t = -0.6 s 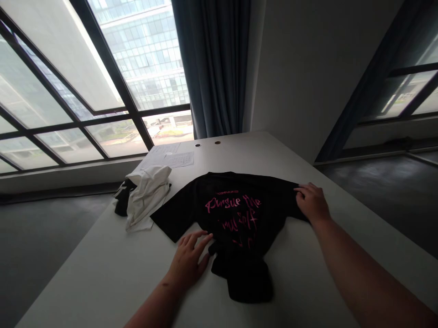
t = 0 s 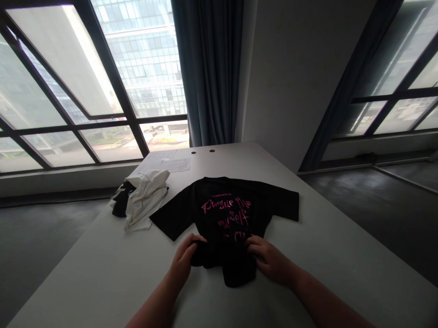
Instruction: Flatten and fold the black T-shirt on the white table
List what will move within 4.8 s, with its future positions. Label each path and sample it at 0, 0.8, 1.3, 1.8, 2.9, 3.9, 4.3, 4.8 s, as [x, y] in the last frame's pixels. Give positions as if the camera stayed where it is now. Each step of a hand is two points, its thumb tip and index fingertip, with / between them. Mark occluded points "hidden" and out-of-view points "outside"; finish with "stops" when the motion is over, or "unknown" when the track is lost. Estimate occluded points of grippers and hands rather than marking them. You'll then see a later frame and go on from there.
black T-shirt with pink lettering: [227, 220] [235, 245] [237, 245] [236, 244] [234, 245] [232, 231] [231, 223] [229, 221]
left hand: [196, 242]/[201, 244] [176, 242]/[192, 262] [167, 231]/[191, 229] [167, 226]/[183, 218] [186, 213]/[186, 203] [195, 193]/[197, 186] [195, 186]/[196, 180] [191, 187]/[190, 181]
right hand: [255, 257]/[249, 259] [304, 233]/[304, 245] [302, 231]/[303, 242] [294, 235]/[290, 236] [281, 207]/[278, 201] [265, 189]/[261, 183] [263, 183]/[260, 178] [267, 182]/[264, 175]

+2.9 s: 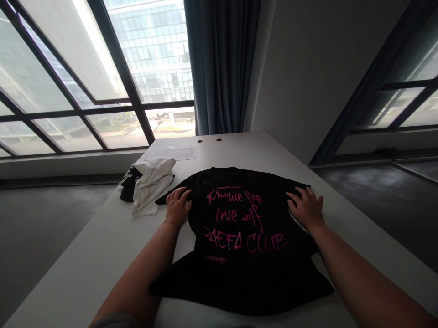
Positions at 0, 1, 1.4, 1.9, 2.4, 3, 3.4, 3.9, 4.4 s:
black T-shirt with pink lettering: [240, 235] [237, 221] [236, 214] [235, 211] [236, 208] [235, 208] [239, 218] stops
left hand: [192, 201]/[192, 191] [201, 182]/[203, 175] [201, 176]/[202, 170] [197, 176]/[196, 170] [187, 223]/[188, 211] [167, 234]/[169, 239] [171, 268]/[167, 281] [206, 281]/[214, 254] [195, 281]/[200, 278]
right hand: [291, 200]/[287, 194] [274, 181]/[270, 175] [272, 175]/[269, 170] [277, 174]/[274, 166] [292, 217]/[284, 210] [309, 255]/[300, 248] [332, 262]/[326, 257] [285, 272]/[273, 250] [309, 289]/[303, 281]

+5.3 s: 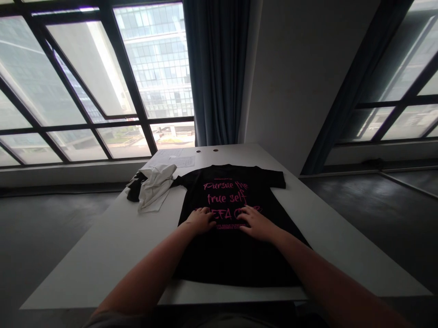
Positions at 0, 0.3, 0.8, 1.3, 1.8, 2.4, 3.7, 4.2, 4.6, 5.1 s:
left hand: [217, 223]/[215, 215] [216, 201]/[214, 195] [216, 203]/[214, 196] stops
right hand: [241, 228]/[237, 220] [225, 208]/[226, 200] [246, 194]/[249, 188] [263, 182]/[268, 180] [280, 181]/[282, 180] [239, 174]/[236, 178] [250, 173]/[241, 175] [231, 188]/[230, 187] [242, 188]/[242, 184] [243, 184]/[248, 181]

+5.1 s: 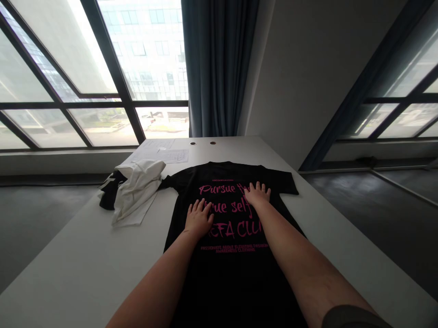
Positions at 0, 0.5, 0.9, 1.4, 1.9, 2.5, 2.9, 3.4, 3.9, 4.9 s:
left hand: [212, 215]/[211, 203] [213, 215]/[212, 203] [214, 215]/[212, 203] [213, 215]/[212, 204] [214, 215]/[212, 203] [214, 215]/[212, 203] [214, 215]/[212, 203] [212, 215]/[211, 203] [218, 218]/[213, 205] [325, 296]/[324, 267]
right hand: [245, 187]/[250, 183] [217, 194]/[218, 185] [235, 181]/[239, 175] [212, 173]/[215, 168] [212, 167]/[215, 164] [197, 172]/[200, 166] [206, 172]/[207, 166] [277, 176]/[279, 173] [281, 175]/[284, 171] [297, 177]/[298, 176]

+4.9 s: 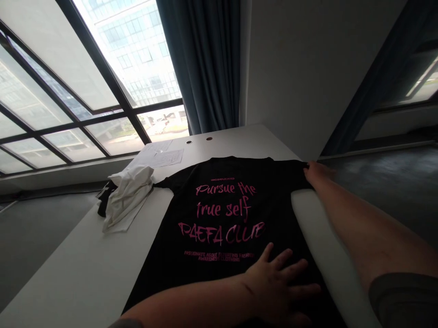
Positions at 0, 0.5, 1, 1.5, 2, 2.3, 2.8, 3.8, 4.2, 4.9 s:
black T-shirt with pink lettering: [226, 232] [224, 232] [228, 233] [231, 233] [234, 232] [234, 232] [233, 233] stops
left hand: [314, 327]/[320, 288] [341, 326]/[347, 320] [248, 254]/[255, 241] [174, 228]/[177, 218] [169, 198]/[169, 187] [174, 194]/[179, 188] [173, 189]/[169, 195] [181, 175]/[177, 172] [191, 172]/[189, 168] [191, 174]/[187, 168]
right hand: [304, 167]/[307, 166] [302, 180]/[300, 174] [307, 186]/[306, 179] [263, 169]/[268, 161] [257, 167]/[264, 163] [257, 167]/[263, 164] [258, 167]/[263, 164] [258, 167]/[262, 164] [257, 167]/[262, 164] [293, 171]/[300, 167]

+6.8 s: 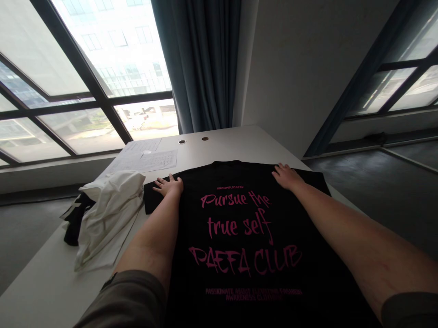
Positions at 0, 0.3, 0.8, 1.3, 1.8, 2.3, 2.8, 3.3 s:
right hand: [274, 172]/[277, 166] [276, 169]/[275, 167] [276, 170]/[277, 167] [284, 175]/[287, 170] [283, 173]/[295, 169] [291, 176]/[299, 176] [293, 175]/[296, 176] [285, 176]/[290, 170]

